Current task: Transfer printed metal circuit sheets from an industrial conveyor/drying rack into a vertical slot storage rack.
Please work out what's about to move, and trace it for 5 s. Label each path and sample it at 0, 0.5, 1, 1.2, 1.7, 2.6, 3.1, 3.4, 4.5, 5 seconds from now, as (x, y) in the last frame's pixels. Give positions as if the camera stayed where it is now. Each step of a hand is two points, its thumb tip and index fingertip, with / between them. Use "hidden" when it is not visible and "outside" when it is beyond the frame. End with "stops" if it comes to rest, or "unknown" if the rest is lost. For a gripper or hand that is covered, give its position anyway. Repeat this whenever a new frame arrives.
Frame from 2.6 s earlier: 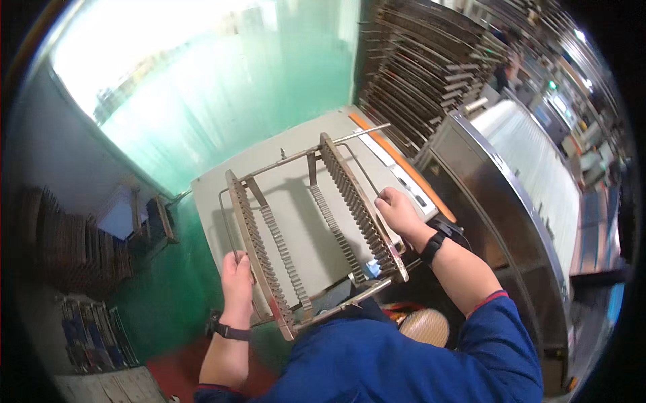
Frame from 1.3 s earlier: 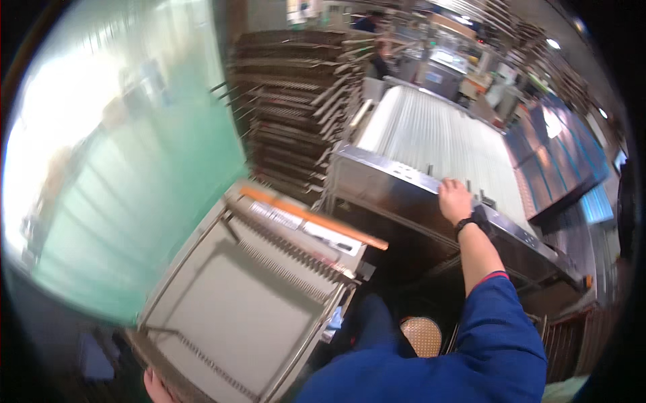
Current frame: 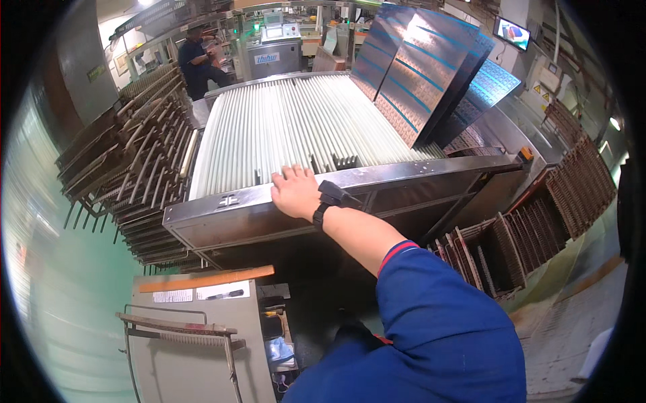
stack of copper and blue circuit sheets: (426, 81) (426, 81) (414, 84) (413, 82) (266, 81) (158, 340) (114, 380) (79, 375) (89, 375) (94, 374)
right hand: (276, 190)/(278, 176) (469, 60)/(490, 66) (445, 34)/(444, 38) (451, 29)/(451, 35) (404, 31)/(393, 27) (187, 182)/(183, 187) (127, 283)/(112, 262) (105, 271)/(97, 263) (98, 292)/(96, 282) (105, 296)/(105, 287)

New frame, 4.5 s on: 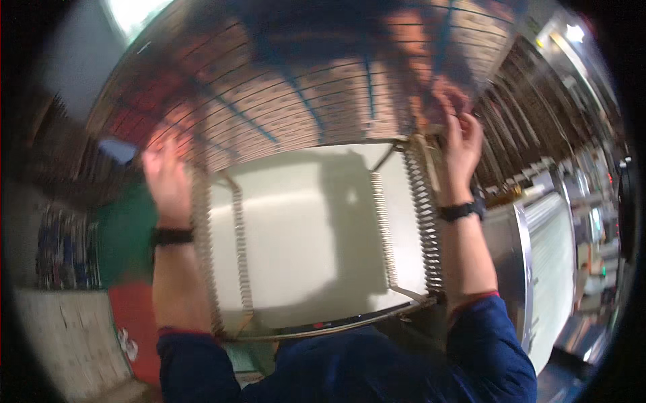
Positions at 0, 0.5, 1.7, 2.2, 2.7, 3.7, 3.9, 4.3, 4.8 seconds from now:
stack of copper and blue circuit sheets: (298, 65) (301, 74) (297, 73) (296, 78) (299, 83) (302, 91) (305, 88) (295, 92) (298, 91)
left hand: (173, 145)/(170, 137) (165, 141)/(168, 133) (160, 141)/(166, 133) (157, 140)/(163, 130) (159, 139)/(166, 132) (158, 138)/(164, 133) (158, 141)/(163, 136) (164, 144)/(166, 143) (164, 141)/(166, 146)
right hand: (450, 118)/(457, 114) (444, 126)/(448, 124) (452, 126)/(453, 121) (391, 222)/(396, 216) (385, 227)/(391, 221) (422, 132)/(431, 128) (424, 131)/(432, 128) (439, 130)/(448, 123) (439, 129)/(449, 122)

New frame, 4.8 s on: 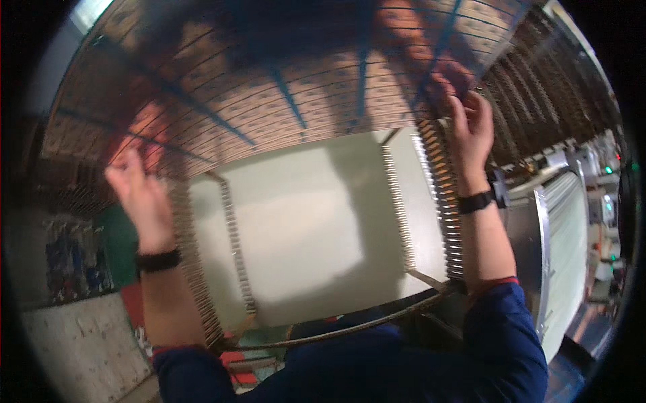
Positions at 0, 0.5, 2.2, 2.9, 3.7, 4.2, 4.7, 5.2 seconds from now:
slotted metal storage rack: (318, 234) (318, 234) (318, 234) (326, 232) (319, 290) (281, 300) (298, 282) (302, 262)
stack of copper and blue circuit sheets: (278, 65) (281, 80) (301, 120) (308, 136) (308, 206) (262, 204) (275, 193) (275, 180)
left hand: (126, 153)/(132, 156) (131, 155)/(133, 155) (160, 114)/(148, 70) (169, 180)/(154, 164) (88, 270)/(89, 235) (94, 270)/(87, 235) (127, 253)/(98, 239) (125, 255)/(90, 230)
right hand: (450, 100)/(462, 90) (435, 101)/(442, 97) (431, 66)/(433, 41) (450, 151)/(445, 158) (489, 130)/(471, 93) (498, 126)/(495, 115) (488, 112)/(493, 107) (463, 93)/(471, 87)

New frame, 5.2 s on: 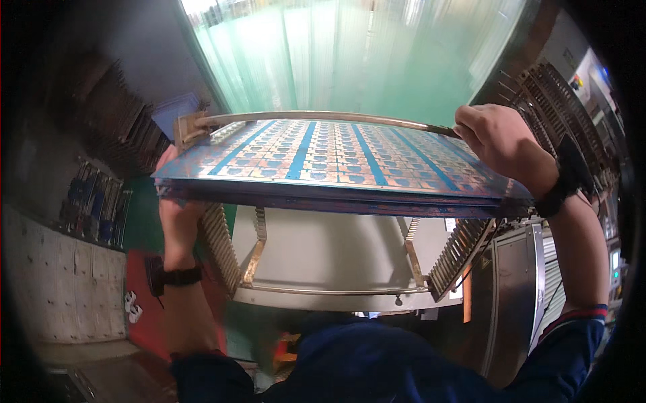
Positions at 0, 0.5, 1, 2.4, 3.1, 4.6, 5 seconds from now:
slotted metal storage rack: (338, 227) (318, 219) (322, 225) (346, 231) stops
stack of copper and blue circuit sheets: (338, 161) (330, 161) (326, 156) (427, 190) stops
left hand: (202, 178)/(178, 150) (162, 180)/(184, 149) (160, 170)/(182, 142) (233, 162)/(233, 146) (363, 231)/(369, 201) (528, 345)/(535, 338) (566, 315)/(569, 317)
right hand: (464, 128)/(471, 125) (465, 126)/(471, 123) (460, 117)/(466, 115) (527, 309)/(539, 307) unknown

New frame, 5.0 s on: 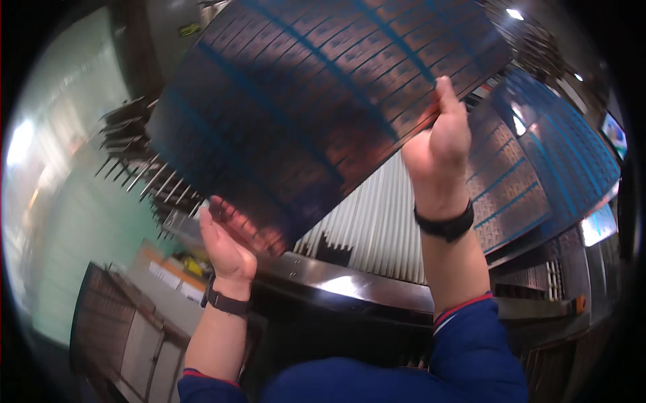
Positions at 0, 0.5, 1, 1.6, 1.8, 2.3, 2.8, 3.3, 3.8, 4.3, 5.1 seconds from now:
stack of copper and blue circuit sheets: (313, 106) (149, 210) (75, 287) (54, 297) (60, 294) (75, 302) (78, 304) (78, 308) (79, 307) (79, 308) (114, 314)
left hand: (203, 213)/(224, 199) (98, 315)/(104, 313) (68, 364)/(72, 363) (63, 366)/(61, 364) (67, 369)/(66, 369) (72, 368)/(72, 368) (71, 364)/(72, 365) (74, 367)/(75, 370) (74, 365)/(73, 366) (74, 371)/(74, 371) unknown
right hand: (445, 79)/(440, 72) (320, 75)/(296, 56) (124, 181)/(129, 170) (94, 249)/(90, 245) (96, 257)/(97, 256) (108, 255)/(106, 251) (117, 259)/(119, 253) (114, 259)/(114, 252) (116, 258)/(115, 250) (114, 256)/(116, 252) (67, 268)/(63, 253)

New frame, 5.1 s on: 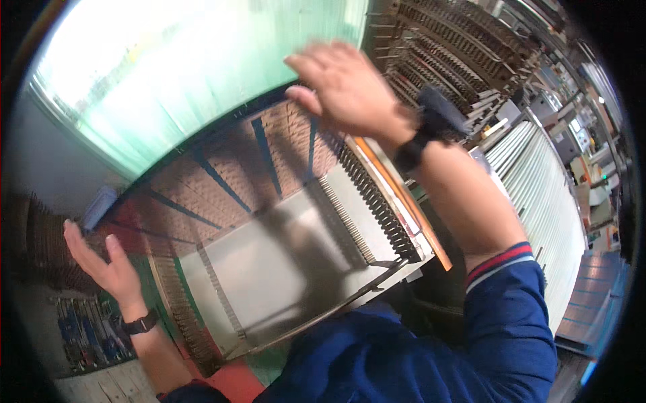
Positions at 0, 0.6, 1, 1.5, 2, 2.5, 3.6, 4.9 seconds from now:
single copper and blue circuit sheet: hidden (595, 314) (596, 322) (594, 319) hidden (311, 171) (237, 180) hidden
left hand: (98, 238)/(74, 226) (182, 214)/(165, 186) (189, 209)/(174, 183) (374, 203)/(350, 173) (392, 181)/(368, 123) (155, 297)/(143, 287) (146, 250)/(139, 244) (538, 264)/(539, 258)
right hand: (293, 86)/(296, 56) (525, 206)/(538, 197) (572, 325)/(576, 339) (578, 314)/(575, 314) (601, 290)/(604, 276) (557, 159)/(551, 127) (367, 114)/(367, 101) (539, 368)/(541, 368)

